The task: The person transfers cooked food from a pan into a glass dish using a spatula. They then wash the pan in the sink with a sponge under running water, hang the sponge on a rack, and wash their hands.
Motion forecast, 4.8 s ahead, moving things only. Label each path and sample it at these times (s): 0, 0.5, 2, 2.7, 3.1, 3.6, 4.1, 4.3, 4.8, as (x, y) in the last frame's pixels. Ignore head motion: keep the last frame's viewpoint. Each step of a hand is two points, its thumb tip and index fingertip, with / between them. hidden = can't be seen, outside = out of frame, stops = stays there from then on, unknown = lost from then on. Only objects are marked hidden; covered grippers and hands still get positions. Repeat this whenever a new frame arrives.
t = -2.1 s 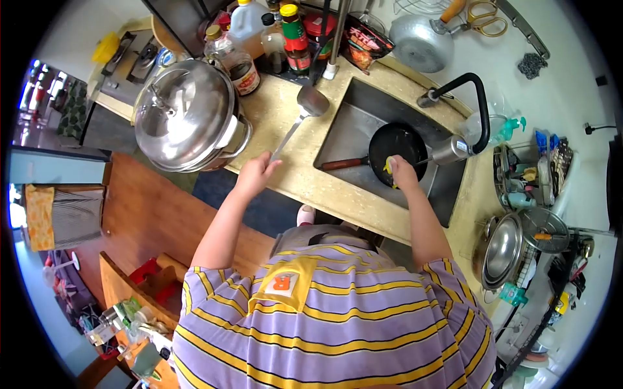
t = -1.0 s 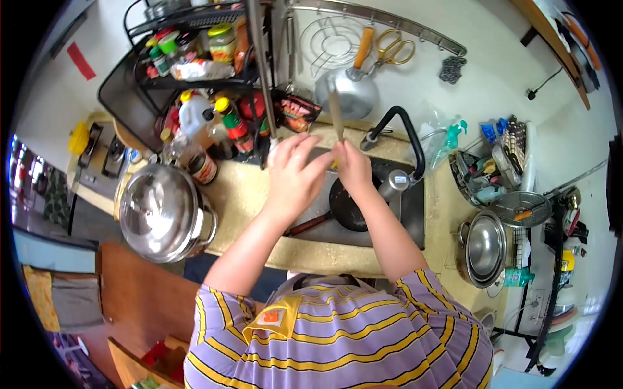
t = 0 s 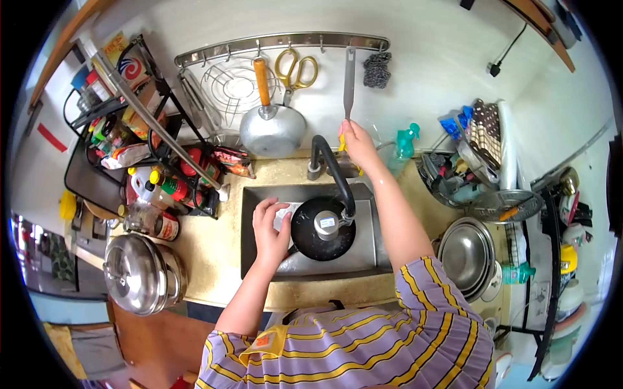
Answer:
metal spatula: (349, 105) (342, 112) (345, 129) (345, 129) hidden hidden hidden hidden hidden
black frying pan with wooden handle: (320, 230) (320, 230) (296, 220) (312, 248) (319, 248) stops
yellow-edged silver scrubbing sponge: (344, 145) (344, 160) (371, 250) (348, 245) (328, 256) (329, 258) (301, 251) (315, 262) (308, 250)
left hand: (288, 215)/(285, 207) (285, 225)/(274, 213) (263, 257)/(262, 245) (295, 313)/(293, 307) (294, 323)/(295, 311) stops
right hand: (344, 123)/(341, 135) (338, 139)/(335, 137) (372, 239)/(371, 238) (350, 238)/(352, 227) (332, 265)/(328, 259) (331, 260)/(330, 251) (310, 260)/(302, 246) (329, 267)/(323, 258) (313, 256)/(308, 253)

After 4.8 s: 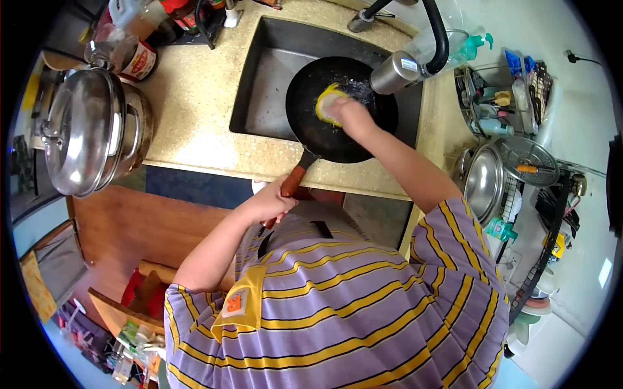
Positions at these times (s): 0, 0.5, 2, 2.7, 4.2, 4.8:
black frying pan with wooden handle: (340, 111) (345, 115) (355, 131) stops
yellow-edged silver scrubbing sponge: (331, 106) (335, 109) (317, 124) (316, 122) (342, 166) (312, 112)
left hand: (296, 203)/(297, 186) (293, 203)/(295, 183) (283, 207)/(289, 187) (276, 208)/(286, 186) (286, 213)/(281, 208) (287, 214)/(286, 205)
right hand: (335, 116)/(329, 111) (334, 116)/(332, 115) (317, 129)/(312, 127) (318, 123)/(314, 121) (351, 169)/(342, 171) (312, 121)/(309, 116)

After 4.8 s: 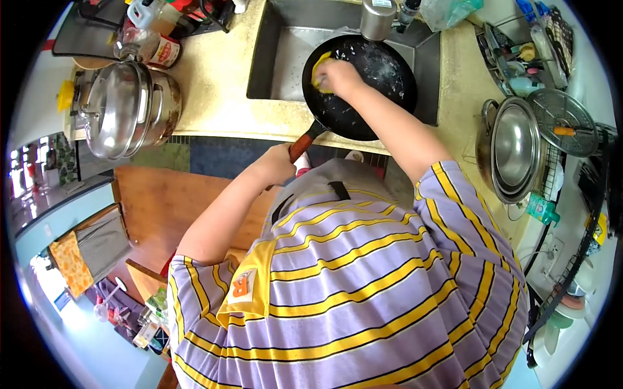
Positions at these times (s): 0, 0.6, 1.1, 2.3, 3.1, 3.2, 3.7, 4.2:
black frying pan with wooden handle: (358, 88) (358, 87) (355, 83) (351, 80) (345, 74) stops
yellow-edged silver scrubbing sponge: (321, 74) (383, 95) (329, 70) (309, 98) (308, 111) (306, 109) (344, 34) (316, 105)
left hand: (293, 166)/(294, 159) (293, 168)/(295, 161) (299, 167)/(295, 159) (298, 164)/(297, 160) (289, 161)/(291, 158) (288, 160)/(289, 157) (283, 158)/(288, 149) (291, 161)/(289, 152)
right hand: (322, 81)/(318, 78) (390, 98)/(389, 97) (324, 88)/(319, 81) (312, 100)/(303, 99) (309, 116)/(309, 107) (310, 114)/(311, 104) (333, 21)/(334, 28) (307, 109)/(309, 105)

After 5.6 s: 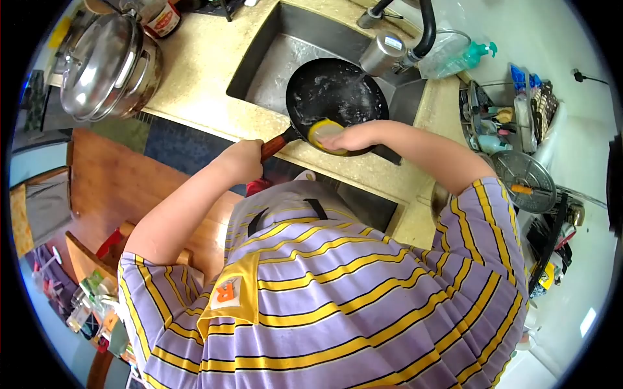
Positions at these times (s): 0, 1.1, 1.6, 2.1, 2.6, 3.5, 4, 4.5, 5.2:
black frying pan with wooden handle: (336, 105) (333, 102) (329, 101) (331, 101) (328, 96) (329, 95) (331, 97) (316, 95) (298, 34)
yellow-edged silver scrubbing sponge: (326, 136) (288, 97) (346, 62) (355, 140) (309, 67) (311, 77) (348, 130) (299, 88) (341, 85)
left hand: (255, 164)/(256, 156) (266, 172)/(266, 159) (269, 176)/(265, 163) (284, 181)/(280, 170) (286, 185)/(284, 169) (285, 184)/(284, 167) (290, 179)/(284, 172) (305, 146)/(291, 148) (257, 113)/(248, 99)
right hand: (323, 146)/(322, 148) (285, 102)/(282, 94) (329, 81)/(338, 60) (359, 145)/(360, 145) (292, 73)/(305, 61) (300, 97)/(301, 84) (332, 125)/(340, 135) (294, 85)/(296, 88) (354, 73)/(349, 70)

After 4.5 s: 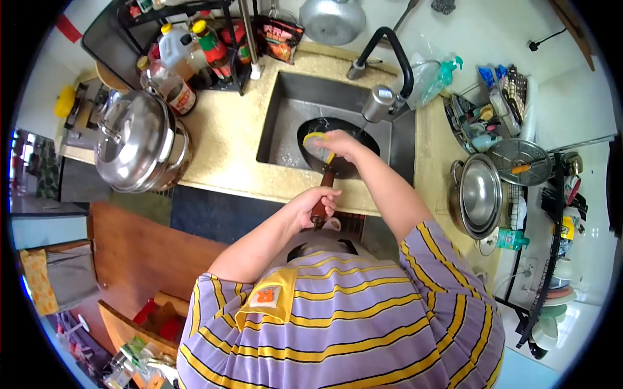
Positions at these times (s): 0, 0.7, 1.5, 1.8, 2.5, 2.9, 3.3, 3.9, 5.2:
black frying pan with wooden handle: (337, 149) (298, 106) (312, 109) (313, 113) (310, 116) (340, 125) (332, 136) (332, 136) (283, 102)
yellow-edged silver scrubbing sponge: (317, 146) (343, 136) (342, 138) (350, 130) (352, 136) (386, 146) (394, 158) (384, 151) (373, 82)
left hand: (337, 191)/(327, 194) (297, 172)/(286, 162) (317, 182)/(306, 172) (318, 184)/(307, 174) (316, 188)/(305, 180) (322, 188)/(324, 182) (300, 223)/(302, 208) (314, 204)/(314, 196) (300, 190)/(285, 175)
right hand: (313, 144)/(315, 146) (356, 122)/(351, 120) (356, 124)/(348, 127) (353, 125)/(351, 120) (366, 121)/(361, 120) (409, 119)/(398, 125) (410, 131)/(407, 140) (386, 137)/(389, 133) (379, 62)/(373, 63)

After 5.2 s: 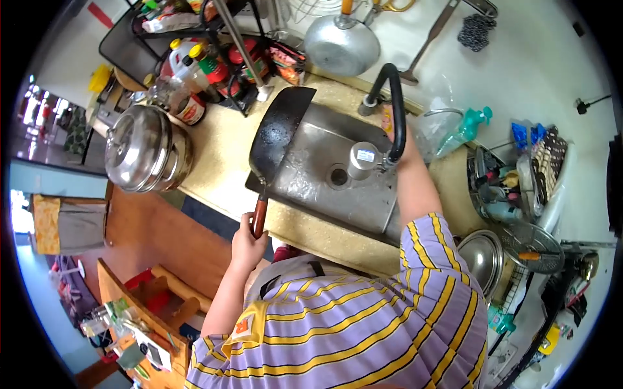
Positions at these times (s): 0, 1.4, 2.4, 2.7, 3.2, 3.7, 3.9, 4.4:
black frying pan with wooden handle: (278, 133) (221, 152) stops
yellow-edged silver scrubbing sponge: (387, 121) (298, 210) (402, 85) (419, 13) (413, 22) stops
left hand: (265, 233)/(254, 215) (212, 228)/(221, 206) (428, 40)/(417, 36) outside outside (301, 158)/(306, 140) (327, 137)/(327, 123) (336, 134)/(333, 132)
right hand: (390, 103)/(385, 103) (248, 228)/(258, 208) (442, 42)/(437, 43) outside (443, 13)/(450, 6) (395, 183)/(395, 183) (492, 135)/(485, 142) (488, 110)/(486, 114)

